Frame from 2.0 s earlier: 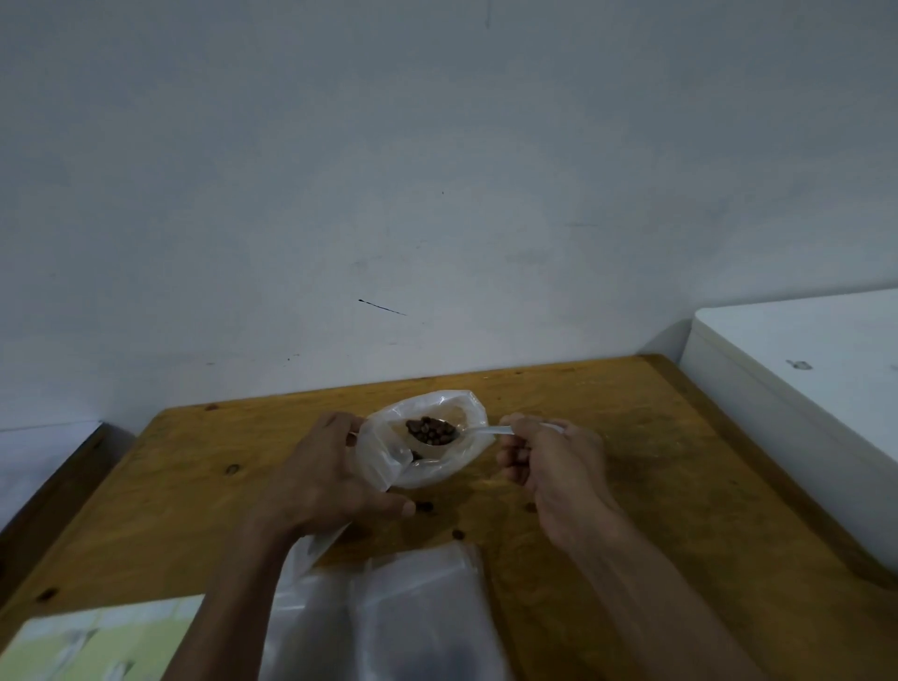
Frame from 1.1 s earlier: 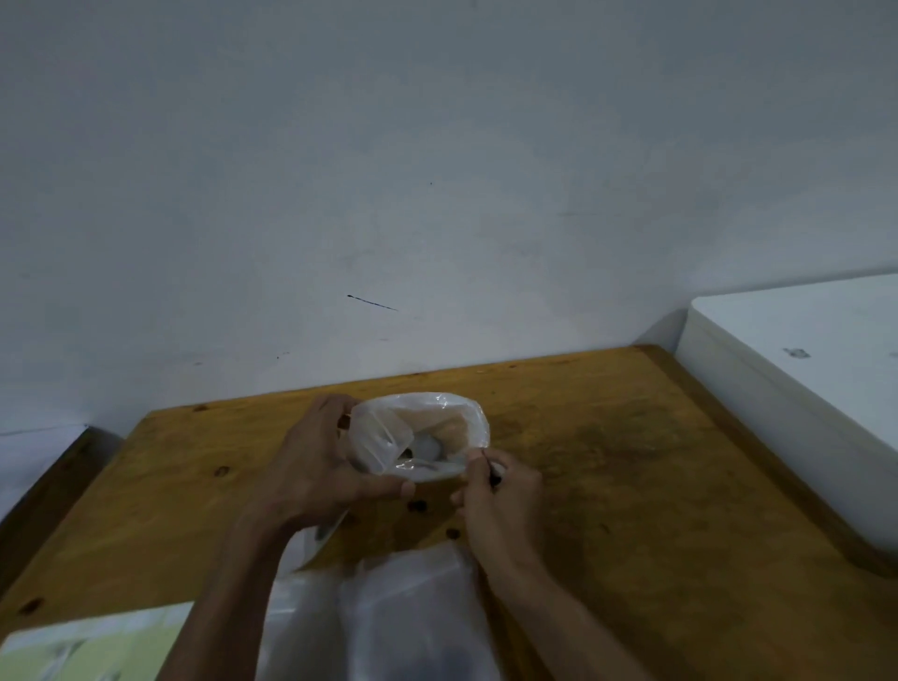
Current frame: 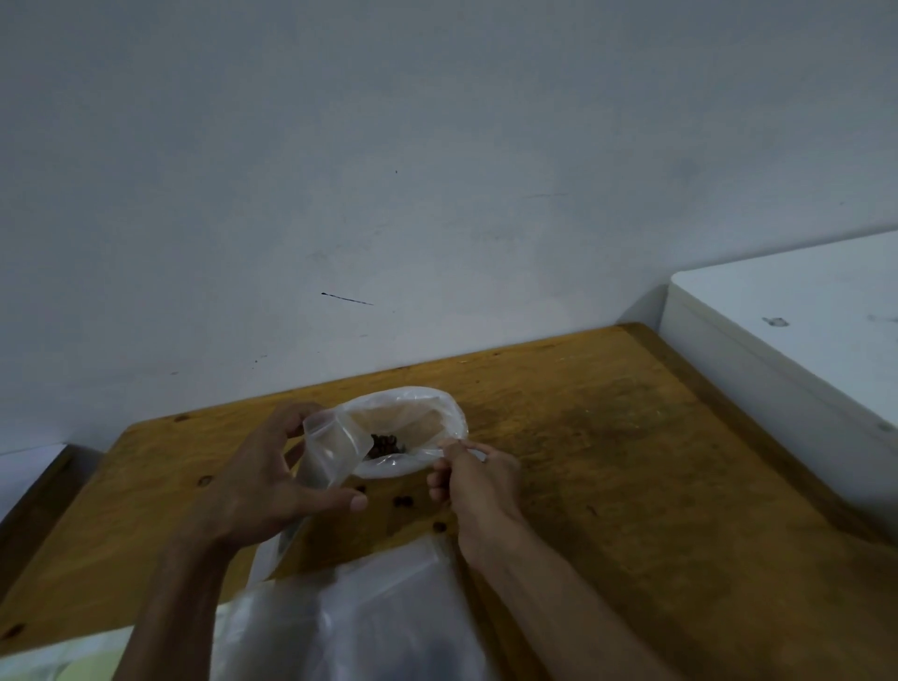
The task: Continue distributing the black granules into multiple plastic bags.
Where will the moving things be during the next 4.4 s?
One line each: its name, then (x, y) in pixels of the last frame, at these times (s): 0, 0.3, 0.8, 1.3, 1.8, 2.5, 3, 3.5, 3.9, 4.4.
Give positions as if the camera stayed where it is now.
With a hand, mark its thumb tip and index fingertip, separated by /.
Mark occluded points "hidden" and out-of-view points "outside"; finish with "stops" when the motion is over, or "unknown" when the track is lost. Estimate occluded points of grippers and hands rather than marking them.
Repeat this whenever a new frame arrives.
metal spoon: (432, 451) (435, 453) (428, 450) (472, 433) (464, 449) (419, 459) (427, 453) (433, 449) (459, 444) (453, 441)
translucent zip pouch of granules: (316, 477) (328, 480) (317, 480) (318, 481) (333, 472) (320, 478) (312, 479) (316, 475) (317, 475) (325, 470)
left hand: (363, 508)/(343, 418) (374, 520)/(355, 418) (361, 521)/(342, 423) (368, 519)/(342, 421) (383, 511)/(360, 403) (366, 506)/(347, 414) (359, 506)/(341, 417) (361, 510)/(342, 418) (362, 509)/(341, 414) (367, 507)/(346, 404)
right hand: (444, 445)/(444, 439) (440, 441)/(434, 441) (438, 442)/(434, 441) (482, 420)/(472, 427) (470, 439)/(468, 441) (423, 453)/(416, 444) (441, 457)/(437, 444) (445, 448)/(444, 440) (467, 441)/(469, 433) (459, 430)/(458, 424)

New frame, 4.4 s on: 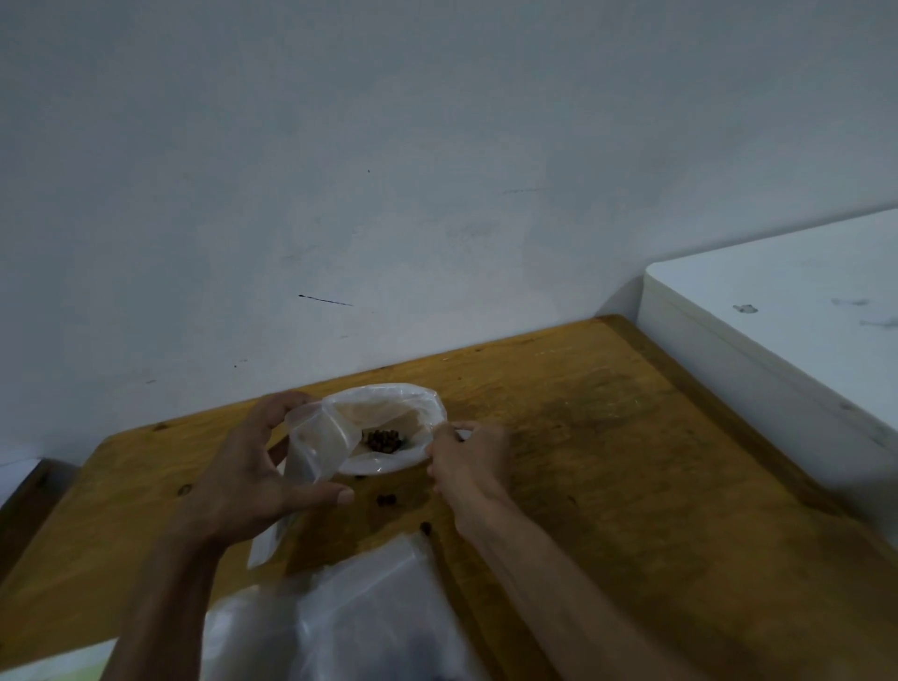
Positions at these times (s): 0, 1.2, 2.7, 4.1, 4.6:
metal spoon: (435, 437) (399, 448) (438, 411) (493, 381) (472, 389)
crumpled plastic supply bag with rolled rim: (380, 427) (377, 423) (371, 422) (371, 371) (371, 371)
translucent zip pouch of granules: (305, 470) (304, 460) (299, 470) (274, 403) (274, 419)
left hand: (347, 505)/(325, 404) (344, 498)/(330, 405) (349, 494)/(310, 415) (319, 379)/(254, 339) (323, 381)/(238, 339)
right hand: (441, 426)/(440, 419) (415, 442)/(413, 437) (457, 405)/(452, 404) (498, 384)/(492, 400) (363, 419)/(360, 379)

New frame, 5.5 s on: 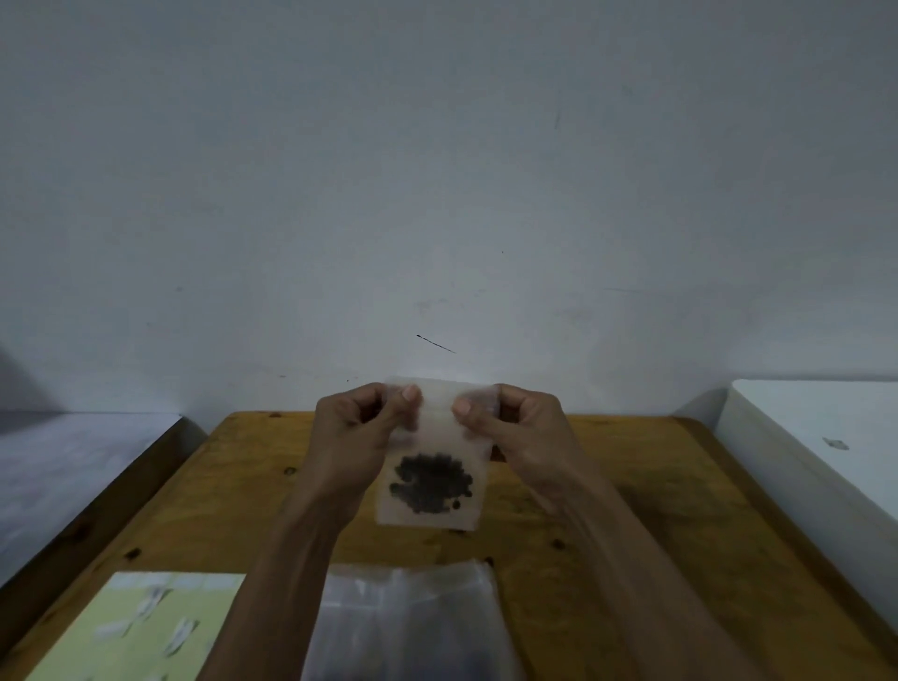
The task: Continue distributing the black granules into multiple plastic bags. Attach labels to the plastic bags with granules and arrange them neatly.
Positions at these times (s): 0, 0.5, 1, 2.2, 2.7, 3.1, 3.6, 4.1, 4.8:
translucent zip pouch of granules: (435, 455) (433, 475) (418, 489) (13, 608) (55, 598) (167, 568) (192, 556) (186, 539) (252, 464)
left hand: (416, 385)/(418, 418) (434, 407)/(429, 432) (383, 415)/(402, 430) outside (9, 523)/(42, 548) (90, 489)/(138, 499) (131, 470)/(174, 481) (157, 496)/(165, 484) (242, 448)/(209, 424)
right hand: (457, 406)/(456, 407) (446, 415)/(446, 423) (454, 412)/(444, 430) (201, 646)/(238, 642) (138, 572)/(154, 570) (118, 510)/(124, 513) (161, 491)/(164, 495) (161, 477)/(236, 418) (251, 418)/(291, 392)

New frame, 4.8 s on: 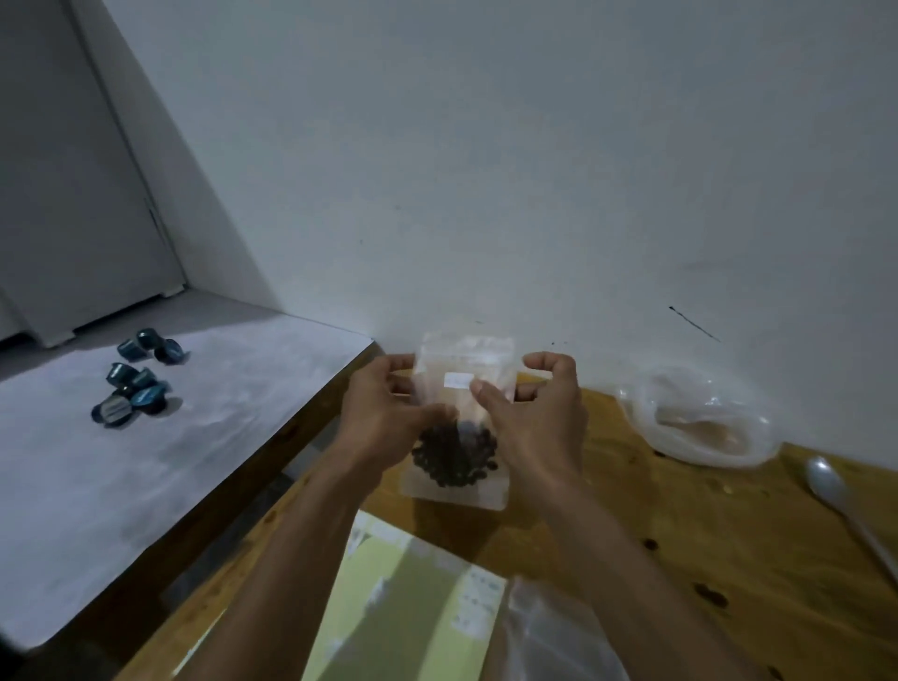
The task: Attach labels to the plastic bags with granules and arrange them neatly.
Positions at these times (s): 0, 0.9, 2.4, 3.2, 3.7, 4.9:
translucent zip pouch of granules: (460, 421) (449, 399) stops
translucent zip pouch of granules: hidden hidden outside (270, 511) (235, 530) (465, 568)
left hand: (457, 403)/(424, 365) (440, 368)/(416, 354) (718, 568)/(689, 548) (224, 408)/(253, 424) (191, 433)/(218, 440) (431, 453)/(449, 463)
right hand: (475, 373)/(522, 351) (470, 389)/(485, 377) (748, 604)/(764, 583) (405, 533)/(417, 548) (385, 582)/(412, 577) (445, 486)/(451, 448)

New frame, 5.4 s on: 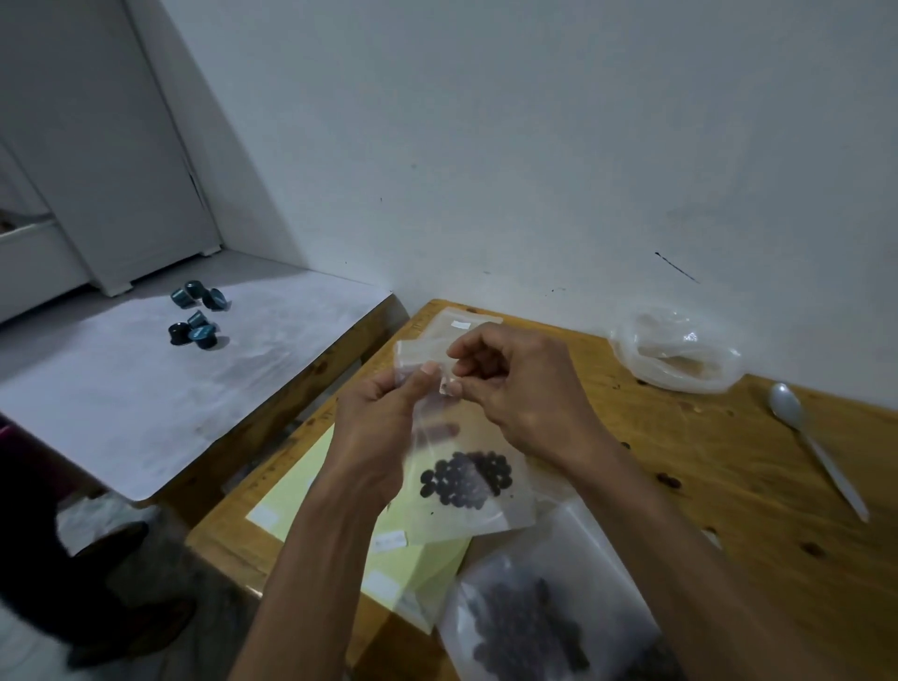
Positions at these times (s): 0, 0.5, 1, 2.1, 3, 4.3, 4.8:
translucent zip pouch of granules: (462, 442) (459, 439) (452, 423) (521, 344) (522, 359) stops
translucent zip pouch of granules: (536, 601) (536, 601) (536, 601) (536, 601) (536, 601) (389, 481) (255, 464)
left hand: (437, 368)/(450, 373) (443, 378)/(446, 371) (436, 367)/(433, 351) (517, 361)/(491, 314) (516, 378)/(499, 355) (362, 392)/(384, 409) (190, 385)/(221, 401)
right hand: (445, 384)/(448, 355) (448, 374)/(455, 348) (447, 366)/(494, 342) (535, 351)/(551, 349) (530, 387)/(537, 378) (430, 382)/(435, 410) (382, 452)/(387, 451)

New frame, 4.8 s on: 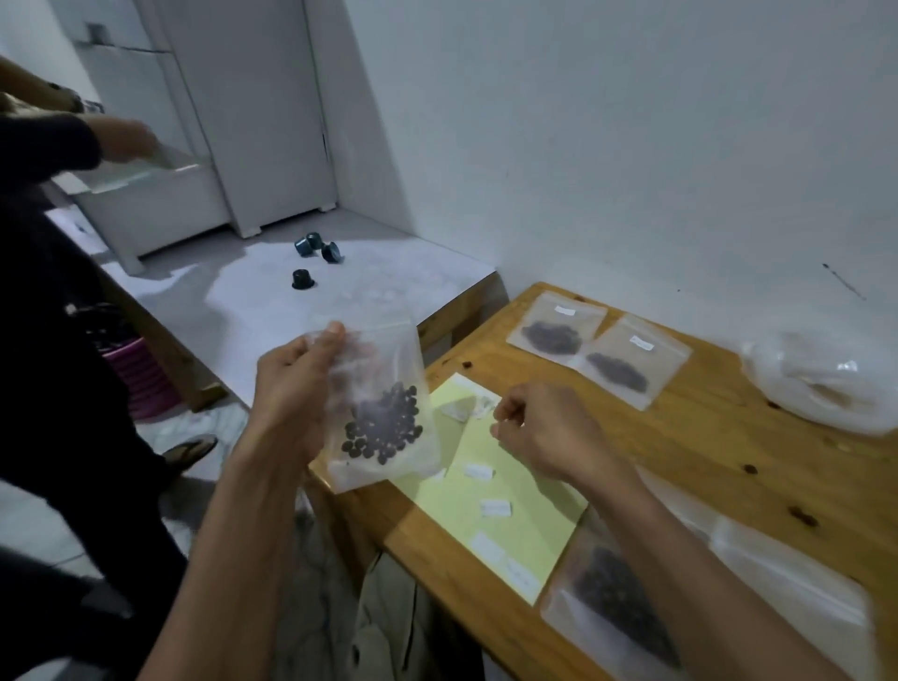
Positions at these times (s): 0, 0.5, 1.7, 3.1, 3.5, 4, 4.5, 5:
translucent zip pouch of granules: (379, 407) (385, 408) (496, 395) (562, 320) stops
translucent zip pouch of granules: (786, 618) (786, 618) (786, 618) (786, 618) (786, 618) outside (836, 607) (706, 444)
left hand: (339, 324)/(358, 344) (355, 330)/(371, 350) (498, 342)/(495, 325) (557, 310)/(541, 287) (602, 323)/(581, 299) (761, 554)/(738, 487) (797, 492)/(770, 481) (666, 353)/(675, 370)
right hand: (492, 421)/(495, 421) (483, 394)/(492, 407) (502, 342)/(557, 307) (570, 315)/(587, 309) (616, 340)/(628, 332) (785, 562)/(778, 516) (848, 501)/(868, 482) (737, 344)/(721, 370)

